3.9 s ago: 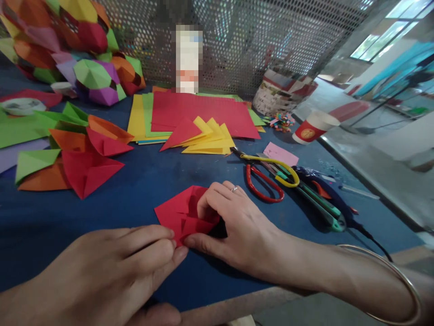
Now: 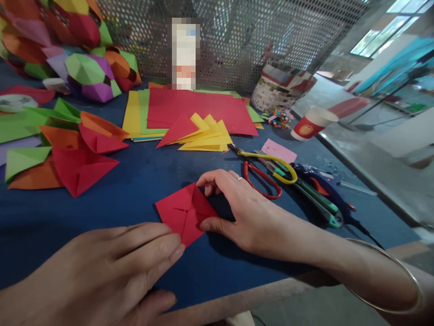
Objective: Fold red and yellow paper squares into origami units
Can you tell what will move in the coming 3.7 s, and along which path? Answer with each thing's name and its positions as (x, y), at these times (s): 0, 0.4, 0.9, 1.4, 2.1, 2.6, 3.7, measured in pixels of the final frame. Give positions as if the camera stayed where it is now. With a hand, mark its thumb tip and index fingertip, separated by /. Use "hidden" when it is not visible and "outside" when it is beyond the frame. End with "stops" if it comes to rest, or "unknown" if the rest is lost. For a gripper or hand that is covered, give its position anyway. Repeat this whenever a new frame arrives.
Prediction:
red origami unit: (186, 213) (187, 213) (184, 218) (182, 221) (196, 211) (161, 175) (181, 163)
right hand: (200, 220)/(198, 193) (209, 215)/(201, 196) (205, 217)/(197, 206) (201, 211)/(197, 198) (186, 178)/(186, 178) (164, 165)/(179, 179) (188, 164)/(191, 171)

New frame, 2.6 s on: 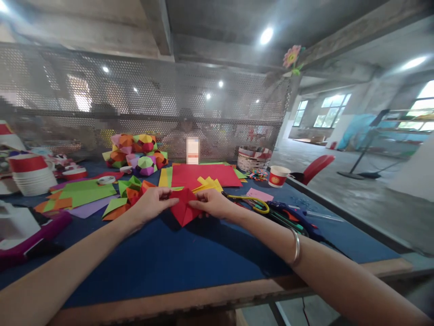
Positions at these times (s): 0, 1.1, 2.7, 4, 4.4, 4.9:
red origami unit: (184, 206) (195, 199) (196, 199) (195, 203) (194, 204) (198, 211)
left hand: (185, 199)/(181, 200) (184, 198)/(183, 196) (187, 199)/(192, 195) (187, 203)/(190, 195) (185, 200)/(188, 197) (191, 206)/(195, 209)
right hand: (186, 202)/(193, 210) (198, 201)/(200, 203) (196, 201)/(199, 201) (197, 207)/(196, 206) (201, 210)/(201, 215) (199, 215)/(197, 221)

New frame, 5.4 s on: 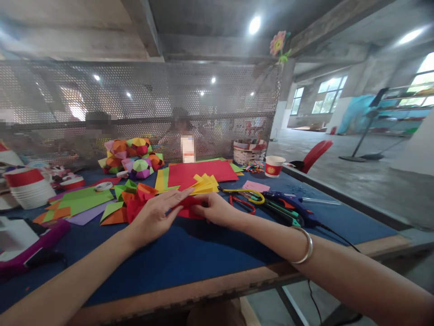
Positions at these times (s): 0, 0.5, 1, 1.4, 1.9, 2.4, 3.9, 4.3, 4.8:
red origami unit: (188, 205) (183, 202) (183, 202) (184, 200) (184, 200) (186, 201) (178, 189) (179, 187) (176, 193)
left hand: (182, 205)/(194, 191) (178, 202)/(179, 199) (191, 208)/(186, 206) (195, 215)/(187, 208) (194, 209)/(185, 207) (192, 211)/(187, 207) (192, 197)/(188, 200) (193, 196)/(186, 203) (183, 193)/(176, 192)
right hand: (190, 209)/(186, 214) (187, 208)/(187, 208) (184, 211)/(183, 209) (187, 201)/(191, 204) (189, 204)/(192, 206) (187, 206)/(192, 209) (178, 211)/(185, 219) (172, 207)/(185, 217) (178, 207)/(187, 212)

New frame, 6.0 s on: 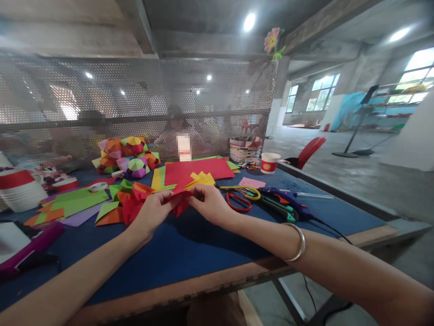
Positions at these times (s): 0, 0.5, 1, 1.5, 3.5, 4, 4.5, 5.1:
red origami unit: (179, 199) (180, 202) (183, 197) (185, 193) (177, 201) stops
right hand: (185, 199)/(189, 203) (185, 199)/(188, 204) (188, 196)/(186, 200) (189, 192)/(185, 195) (183, 204)/(185, 190) (185, 204)/(186, 205) stops

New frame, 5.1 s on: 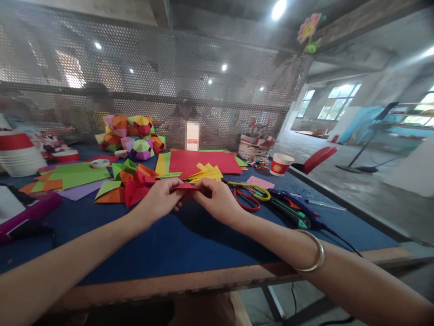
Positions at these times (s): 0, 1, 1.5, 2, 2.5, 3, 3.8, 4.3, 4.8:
red origami unit: (186, 188) (191, 186) (191, 182) (189, 180) (184, 186) (182, 189) (187, 204) stops
left hand: (190, 193)/(190, 192) (188, 190)/(184, 197) (188, 188)/(181, 199) (195, 187)/(181, 199) (193, 189)/(187, 193) (190, 190)/(188, 184) (193, 190)/(189, 195) (191, 186)/(185, 195) (193, 189)/(185, 198)
right hand: (193, 194)/(195, 198) (192, 192)/(196, 194) (195, 190)/(199, 197) (196, 188)/(196, 179) (189, 190)/(193, 201) (190, 188)/(198, 199) (193, 194)/(193, 199) (195, 199)/(195, 203) (190, 199)/(200, 205)

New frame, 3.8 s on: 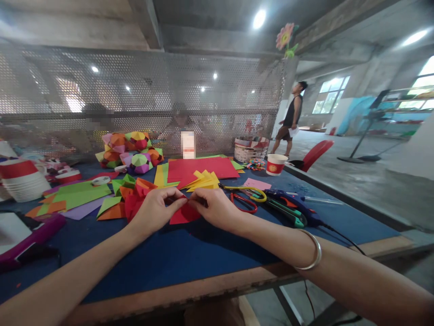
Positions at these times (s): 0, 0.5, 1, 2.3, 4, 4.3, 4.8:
red origami unit: (184, 213) (184, 212) (184, 215) (133, 175) (125, 192) stops
red folded paper triangle: (186, 180) (186, 180) (186, 180) (186, 180) (184, 180) (182, 179) (180, 191)
left hand: (189, 199)/(186, 205) (186, 196)/(182, 205) (188, 198)/(182, 207) (129, 166)/(129, 170) (172, 195)/(180, 192) (170, 191)/(173, 187) (179, 183)/(174, 181)
right hand: (191, 202)/(191, 208) (193, 207)/(193, 211) (188, 208)/(198, 213) (190, 194)/(194, 210) (185, 185)/(190, 184) (188, 179)/(198, 185) (179, 188)/(201, 194)

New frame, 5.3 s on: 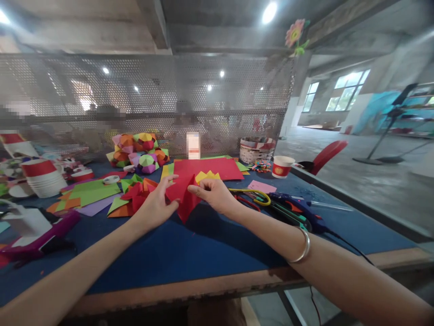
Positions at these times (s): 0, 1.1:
red folded paper triangle: (184, 195) (194, 228)
left hand: (181, 200)/(179, 179) (183, 226)/(187, 237)
right hand: (182, 185)/(207, 195) (206, 220)/(205, 228)

